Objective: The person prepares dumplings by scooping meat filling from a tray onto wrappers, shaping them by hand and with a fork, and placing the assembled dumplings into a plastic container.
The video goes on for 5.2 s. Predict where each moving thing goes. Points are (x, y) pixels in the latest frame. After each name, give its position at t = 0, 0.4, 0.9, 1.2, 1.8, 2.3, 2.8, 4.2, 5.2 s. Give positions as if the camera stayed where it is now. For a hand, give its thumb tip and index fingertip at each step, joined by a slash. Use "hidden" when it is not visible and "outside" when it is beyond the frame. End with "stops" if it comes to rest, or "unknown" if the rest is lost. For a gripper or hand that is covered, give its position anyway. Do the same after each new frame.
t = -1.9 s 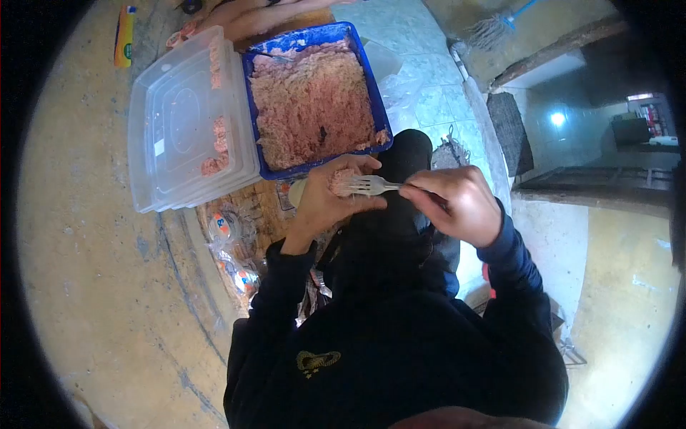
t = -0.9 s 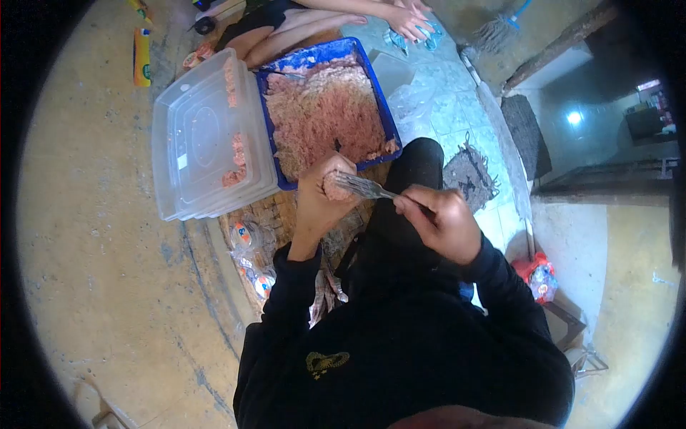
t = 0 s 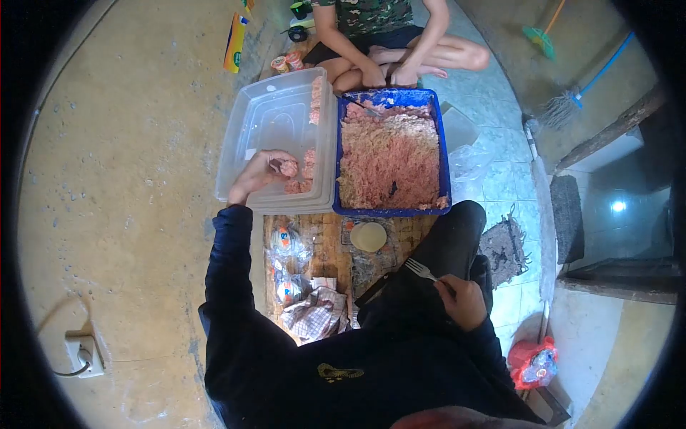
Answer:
metal fork: (431, 276) (439, 217) (421, 144) (427, 177) (437, 240) (435, 264) (400, 169) (390, 186) (417, 204)
dumpling wrapper with pink meat filling: (369, 236) (369, 236) (369, 236) (369, 236) (373, 235) (370, 238) (368, 237) (367, 220) (386, 200)
left hand: (282, 178)/(296, 164) (282, 184)/(298, 164) (391, 260)/(398, 243) (372, 249)/(380, 235) (372, 251)/(377, 239) (370, 241)/(371, 238) (358, 234)/(362, 230) (348, 214)/(360, 210) (392, 191)/(393, 178)
right hand: (439, 283)/(441, 283) (453, 238)/(450, 226) (425, 147)/(429, 149) (442, 129)/(443, 133) (445, 248)/(448, 247) (442, 270)/(442, 268) (400, 170)/(405, 172) (401, 196)/(391, 183) (425, 216)/(425, 212)

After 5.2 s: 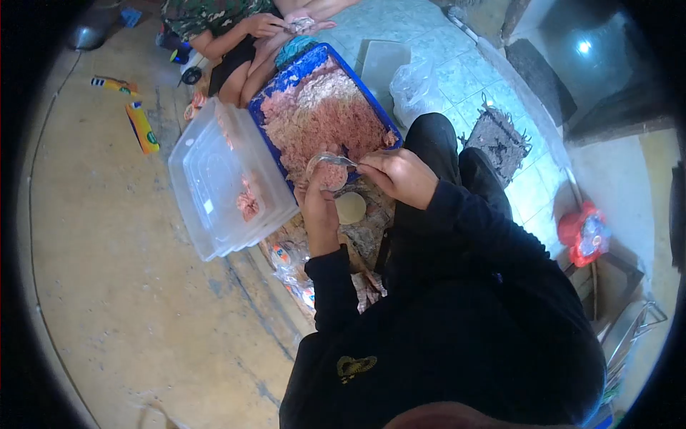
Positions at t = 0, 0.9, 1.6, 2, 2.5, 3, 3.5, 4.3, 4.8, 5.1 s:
metal fork: (349, 163) (384, 134) (354, 140) (410, 130) (359, 137) (361, 150) (355, 170) (353, 180) (337, 173) (376, 164)
dumpling wrapper with pink meat filling: (328, 174) (330, 162) (333, 162) (325, 168) (328, 172) (333, 170) (331, 171) (325, 178) (319, 177) (311, 197)
left hand: (323, 165)/(319, 151) (322, 159)/(323, 148) (328, 160)/(328, 152) (317, 163)/(314, 149) (328, 161)/(311, 139) (315, 167)/(321, 149) (312, 170)/(316, 149) (306, 174)/(311, 154) (334, 181)/(290, 147) (338, 194)/(328, 174)
right hand: (364, 169)/(363, 164) (400, 142)/(404, 140) (365, 147)/(361, 140) (416, 133)/(421, 134) (372, 145)/(373, 143) (371, 153)/(375, 155) (368, 172)/(374, 170) (362, 176)/(370, 175) (352, 180)/(361, 180) (385, 172)/(390, 176)

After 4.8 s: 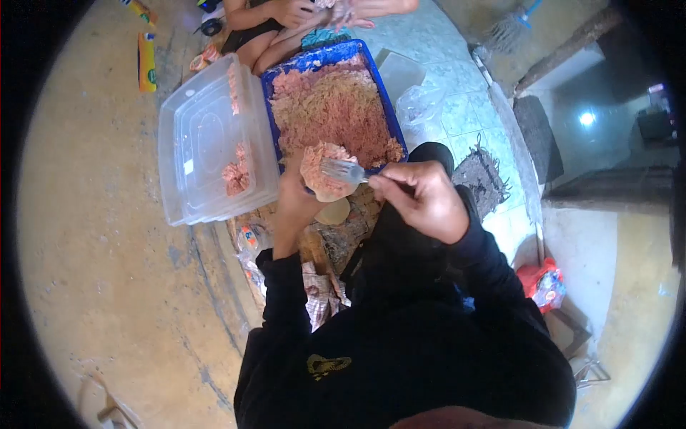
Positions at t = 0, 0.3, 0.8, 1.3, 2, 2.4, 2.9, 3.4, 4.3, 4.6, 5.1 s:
metal fork: (359, 175) (391, 176) (365, 195) (371, 176) (351, 200) (342, 204) (354, 191) (356, 188) (341, 192) (343, 191) (343, 178)
dumpling wrapper with pink meat filling: (328, 172) (309, 189) (322, 193) (306, 187) (311, 192) (311, 203) (325, 191) (323, 183) (328, 189) (330, 194) (301, 205)
left hand: (342, 180)/(309, 131) (340, 194)/(334, 170) (359, 203)/(350, 178) (344, 201)/(342, 171) (342, 203)/(333, 183) (344, 227)/(346, 176) (354, 207)/(356, 172) (349, 190)/(343, 171) (350, 179)/(336, 181) (350, 194)/(338, 191) (323, 192)/(327, 189)
right hand: (373, 186)/(379, 189) (399, 187)/(401, 192) (377, 201)/(378, 202) (382, 190)/(383, 189) (364, 210)/(365, 207) (356, 213)/(358, 212) (372, 193)/(371, 189) (377, 194)/(370, 186) (355, 194)/(351, 188) (355, 192)/(354, 186) (338, 131)/(342, 131)

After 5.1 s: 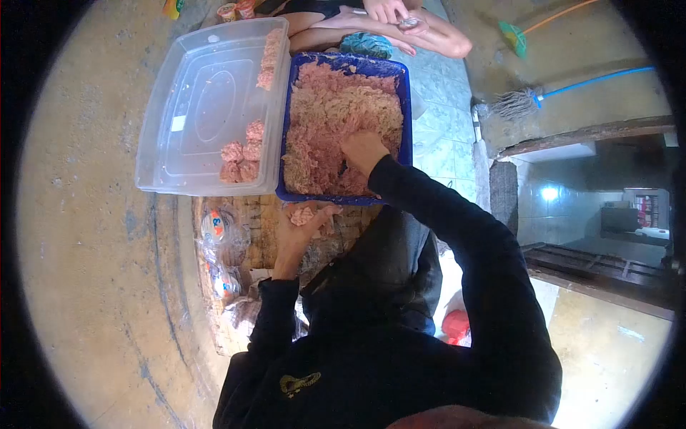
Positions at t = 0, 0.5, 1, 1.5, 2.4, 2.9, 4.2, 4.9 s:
metal fork: (374, 213) (387, 201) (383, 232) (392, 224) (437, 237) (438, 253) (425, 247) (405, 257)
dumpling wrapper with pink meat filling: (302, 217) (340, 195) (346, 215) (353, 221) (376, 218) (387, 232) (377, 235) (223, 125)
left hand: (332, 212)/(334, 209) (363, 207)/(357, 183) (371, 227)/(359, 212) (382, 238)/(367, 225) (397, 245)/(395, 215) (418, 247)/(414, 223) (403, 249)/(396, 232) (214, 141)/(230, 114)
right hand: (351, 147)/(354, 148) (403, 209)/(398, 191) (404, 244)/(395, 231) (416, 241)/(408, 228) (455, 252)/(450, 238) (458, 274)/(452, 258) (439, 260)/(437, 242) (416, 266)/(411, 255)

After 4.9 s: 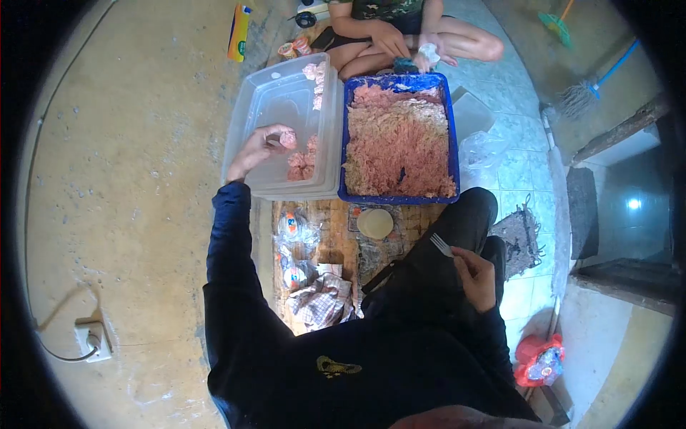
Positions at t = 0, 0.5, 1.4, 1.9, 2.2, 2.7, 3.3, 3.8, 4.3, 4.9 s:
metal fork: (448, 251) (469, 209) (438, 179) (408, 170) (400, 173) (394, 182) (413, 173) (423, 166) (423, 193) (410, 177)
dumpling wrapper with pink meat filling: (375, 223) (375, 223) (376, 219) (363, 209) (386, 179) (376, 166) (388, 163) (398, 166) (386, 175) (386, 174)
left hand: (281, 152)/(293, 131) (299, 152)/(311, 138) (380, 234)/(384, 225) (351, 201)/(364, 198) (369, 175)/(384, 169) (377, 161)/(381, 157) (385, 156)/(388, 150) (394, 164)/(396, 154) (380, 162)/(385, 155) (380, 163)/(384, 153)
right hand: (458, 259)/(455, 249) (478, 221)/(481, 212) (446, 182)/(449, 179) (418, 175)/(413, 171) (408, 193)/(400, 179) (408, 196)/(403, 185) (424, 190)/(423, 180) (435, 186)/(435, 179) (434, 209)/(433, 201) (422, 194)/(424, 188)

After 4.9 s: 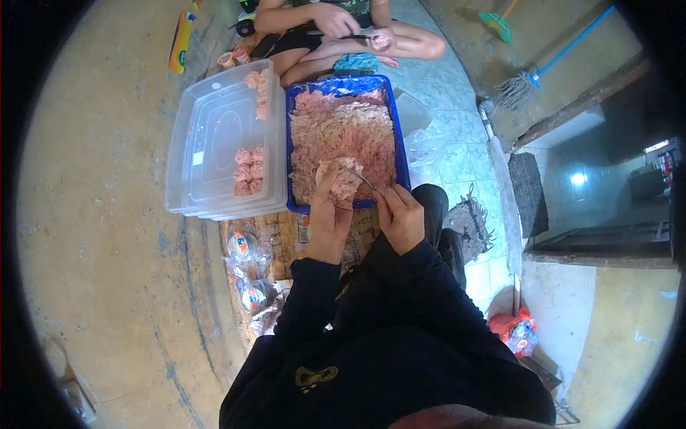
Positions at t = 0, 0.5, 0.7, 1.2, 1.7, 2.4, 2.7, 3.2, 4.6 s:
metal fork: (364, 180) (412, 191) (429, 195) (362, 195) (361, 150) (368, 183) (375, 196) (391, 192) (382, 196)
dumpling wrapper with pink meat filling: (340, 179) (335, 185) (331, 180) (334, 188) (315, 201) (330, 188) (344, 195) (363, 198) (346, 199)
left hand: (332, 168)/(335, 158) (327, 172)/(335, 169) (317, 172)/(327, 164) (323, 180)/(333, 177) (302, 194)/(316, 186) (311, 175)/(325, 168) (336, 180)/(344, 172) (362, 193)/(370, 167) (349, 198)/(350, 170)
right hand: (378, 195)/(380, 189) (420, 197)/(421, 196) (433, 202)/(433, 204) (373, 199)/(377, 196) (367, 151)/(370, 153) (380, 185)/(380, 183) (385, 199)/(385, 198) (404, 200)/(403, 200) (392, 202)/(394, 199)

